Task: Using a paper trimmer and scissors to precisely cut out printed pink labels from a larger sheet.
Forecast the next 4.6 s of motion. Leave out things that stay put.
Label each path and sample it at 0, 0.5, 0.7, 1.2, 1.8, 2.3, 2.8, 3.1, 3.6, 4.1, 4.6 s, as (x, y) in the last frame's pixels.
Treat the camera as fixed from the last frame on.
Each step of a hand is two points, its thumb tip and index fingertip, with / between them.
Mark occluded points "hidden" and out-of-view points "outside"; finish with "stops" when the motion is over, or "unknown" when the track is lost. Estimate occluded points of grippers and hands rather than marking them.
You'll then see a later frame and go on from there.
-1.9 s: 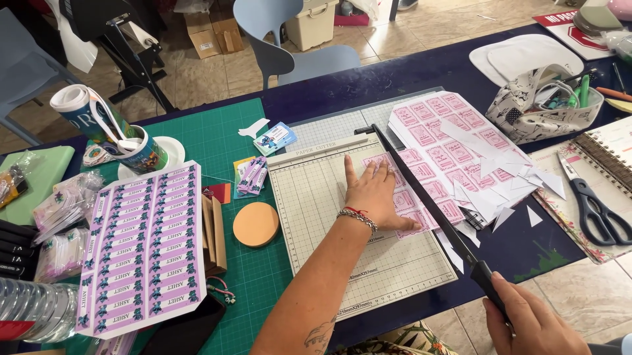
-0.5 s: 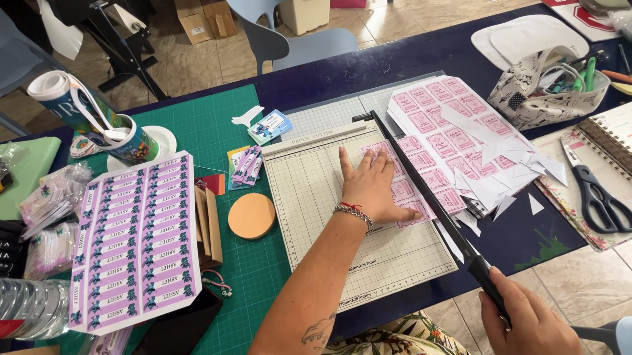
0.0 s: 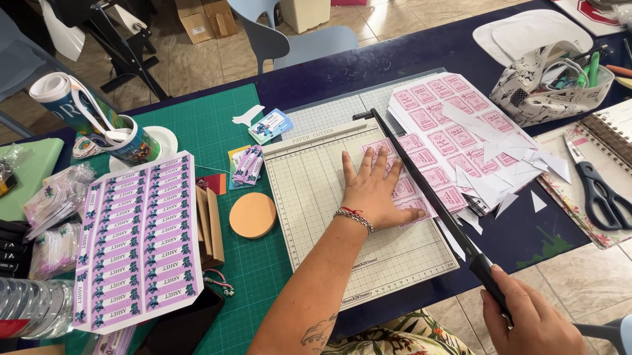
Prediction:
black paper trimmer blade arm: (448, 222) (447, 221) (448, 222) (438, 215) (469, 203) (468, 205) (468, 210) (465, 212) (461, 217) (454, 221) (452, 221)
right hand: (493, 284)/(500, 266) (492, 286)/(498, 267) (491, 288)/(499, 267) (478, 290)/(487, 269) (517, 252)/(527, 237) (512, 257)/(521, 244) (507, 263)/(518, 249) (508, 264)/(516, 254) (500, 270)/(509, 262) (493, 278)/(500, 270) (487, 280)/(497, 276)

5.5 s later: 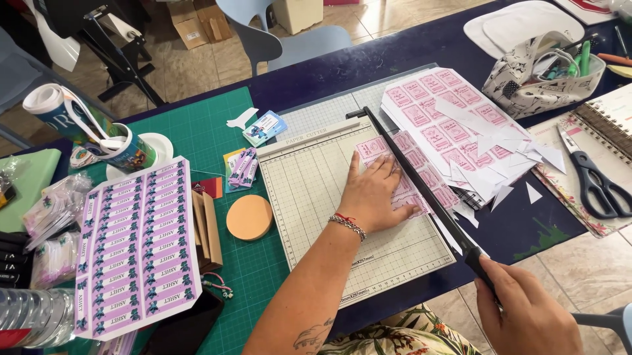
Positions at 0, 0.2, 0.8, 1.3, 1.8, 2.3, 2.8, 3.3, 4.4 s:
right hand: (483, 274)/(486, 254) (486, 273)/(490, 252) (485, 272)/(489, 253) (482, 276)/(485, 256) (481, 277)/(485, 258) (481, 277)/(485, 259) (481, 278)/(484, 261) (478, 281)/(482, 266) (483, 276)/(486, 252)

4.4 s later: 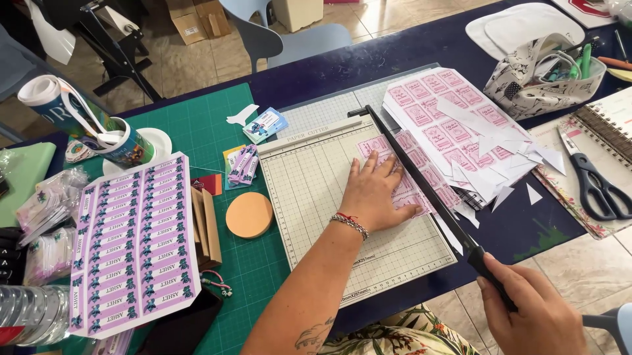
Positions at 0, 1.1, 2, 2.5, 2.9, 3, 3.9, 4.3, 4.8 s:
pink label strip: (391, 177) (393, 177) (382, 202) (389, 199) stops
left hand: (425, 208)/(406, 166) (424, 211)/(405, 171) (423, 222)/(401, 189) (430, 220)/(408, 185) stops
right hand: (486, 277)/(489, 253) (474, 285)/(478, 267) (513, 287)/(516, 259) (503, 289)/(507, 263) (500, 293)/(504, 264) stops

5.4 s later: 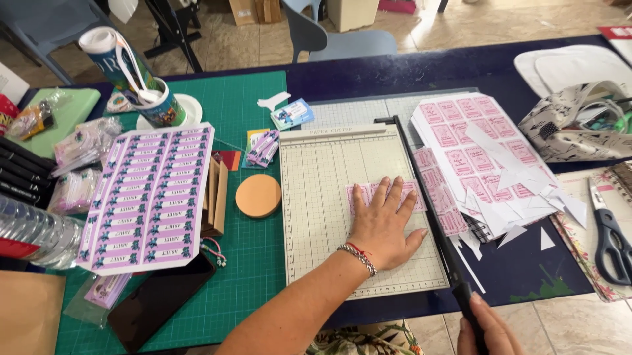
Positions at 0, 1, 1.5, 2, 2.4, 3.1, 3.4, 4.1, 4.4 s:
black paper trimmer blade arm: (437, 229) (443, 226) (442, 225) (443, 225) (439, 228) (452, 228) (448, 225) stops
left hand: (426, 230)/(414, 192) (426, 228)/(415, 190) (425, 227)/(414, 190) (426, 227)/(416, 190) (426, 228)/(416, 190) (392, 207)/(390, 189) (413, 218)/(404, 191) (419, 221)/(408, 188) (418, 221)/(408, 188)
right hand: (466, 318)/(473, 298) (476, 311)/(482, 291) (476, 310)/(483, 291) (477, 311)/(484, 292) (472, 314)/(476, 298) (492, 308)/(494, 287) (485, 308)/(488, 285) (480, 309)/(484, 288) (480, 310)/(483, 287)

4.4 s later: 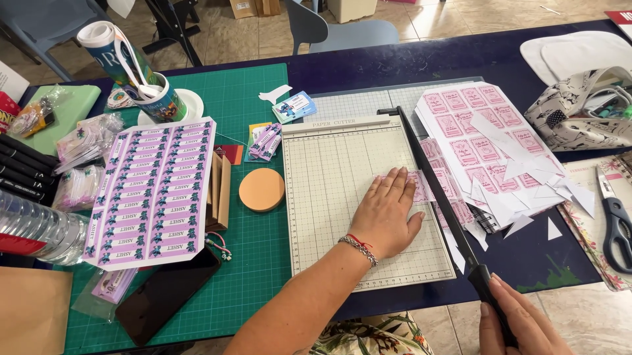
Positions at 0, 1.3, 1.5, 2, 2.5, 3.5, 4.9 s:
left hand: (425, 213)/(414, 180) (426, 215)/(422, 186) (424, 214)/(420, 185) (426, 216)/(423, 186) (426, 216)/(423, 186) (428, 215)/(420, 182) (405, 206)/(398, 182)
right hand: (489, 302)/(492, 279) (491, 305)/(493, 283) (491, 306)/(493, 283) (491, 305)/(492, 284) (488, 310)/(494, 285) (493, 297)/(497, 281) (505, 297)/(509, 279)

